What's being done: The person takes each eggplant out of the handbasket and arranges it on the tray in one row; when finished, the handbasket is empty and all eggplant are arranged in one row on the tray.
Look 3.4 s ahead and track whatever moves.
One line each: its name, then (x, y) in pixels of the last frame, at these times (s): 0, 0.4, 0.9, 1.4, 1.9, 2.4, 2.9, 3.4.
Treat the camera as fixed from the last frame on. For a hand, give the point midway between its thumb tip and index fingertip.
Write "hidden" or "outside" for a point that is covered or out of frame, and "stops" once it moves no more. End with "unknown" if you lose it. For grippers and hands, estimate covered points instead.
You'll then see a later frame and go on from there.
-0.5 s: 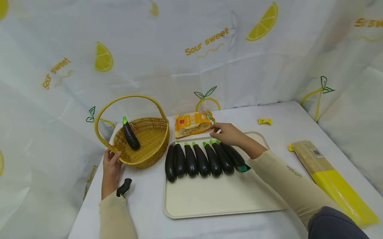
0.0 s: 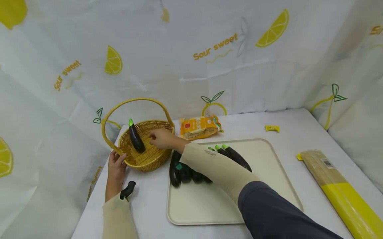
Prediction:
dark purple eggplant with green stem: (136, 137) (135, 137) (128, 143) (135, 141) (150, 132) (193, 130) (232, 136) hidden
right hand: (154, 141) (143, 142) (135, 147) (139, 148) (155, 135) (194, 133) (236, 134) unknown

